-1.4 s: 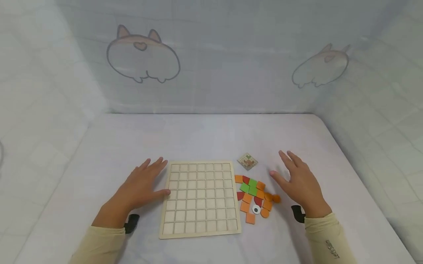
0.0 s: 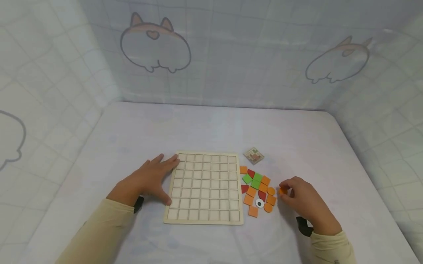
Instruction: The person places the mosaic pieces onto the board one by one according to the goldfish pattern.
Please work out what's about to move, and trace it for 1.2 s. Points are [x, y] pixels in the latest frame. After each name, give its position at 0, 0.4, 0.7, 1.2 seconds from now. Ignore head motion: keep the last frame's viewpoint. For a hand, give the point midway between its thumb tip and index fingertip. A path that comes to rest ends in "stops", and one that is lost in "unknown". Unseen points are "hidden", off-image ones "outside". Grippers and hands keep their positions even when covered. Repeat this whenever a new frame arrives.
wooden grid board: [206, 187] [206, 187] [206, 186] [207, 176]
orange round tile: [282, 191] [244, 185] [199, 198] [188, 190]
left hand: [169, 182] [169, 181] [170, 181] [171, 173]
right hand: [274, 194] [234, 191] [191, 202] [180, 195]

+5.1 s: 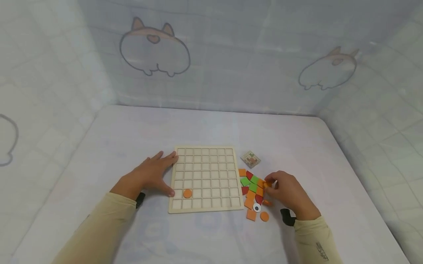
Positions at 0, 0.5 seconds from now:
orange round tile: [268, 184] [198, 182]
right hand: [258, 188] [194, 186]

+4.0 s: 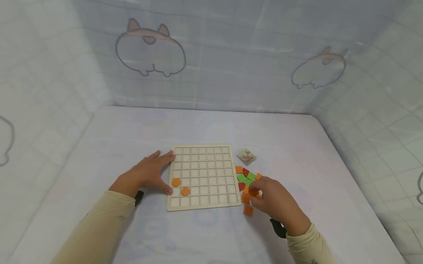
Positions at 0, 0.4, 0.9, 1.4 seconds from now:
orange round tile: [253, 193] [206, 176] [179, 165] [176, 166]
right hand: [244, 199] [199, 180] [172, 167] [170, 168]

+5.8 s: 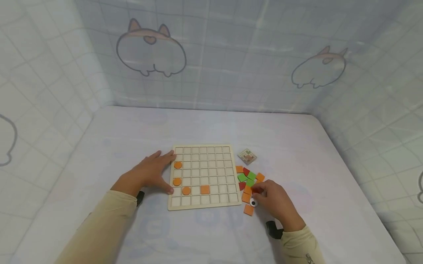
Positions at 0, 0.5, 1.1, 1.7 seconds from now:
red quarter-circle tile: [256, 191] [260, 191] [249, 186] [197, 189]
right hand: [247, 195] [251, 196] [241, 191] [189, 193]

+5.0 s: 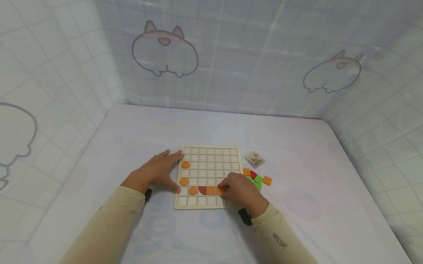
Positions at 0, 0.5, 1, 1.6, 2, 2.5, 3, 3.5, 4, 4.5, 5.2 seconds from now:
orange square tile: [267, 180] [267, 180] [268, 180] [268, 179] [270, 181] [251, 175] [221, 180] stops
right hand: [214, 194] [227, 189] [249, 180] [259, 180] [261, 184] [240, 179] [212, 184] [218, 180] [246, 185] [252, 195] [242, 194]

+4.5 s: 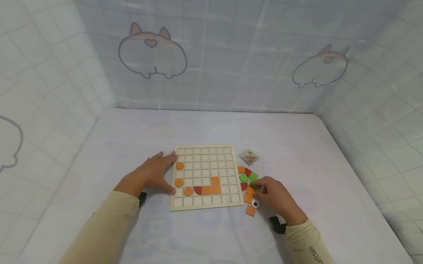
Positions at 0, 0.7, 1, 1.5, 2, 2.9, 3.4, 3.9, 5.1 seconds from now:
red quarter-circle tile: [243, 186] [246, 186] [246, 186] [229, 187] [225, 188] stops
orange square tile: [250, 191] hidden hidden hidden hidden [252, 190] [251, 191] [242, 188] [207, 181]
right hand: [247, 192] [237, 191] [239, 193] [224, 194] [216, 195] [244, 192] [246, 194] [233, 191] [207, 187]

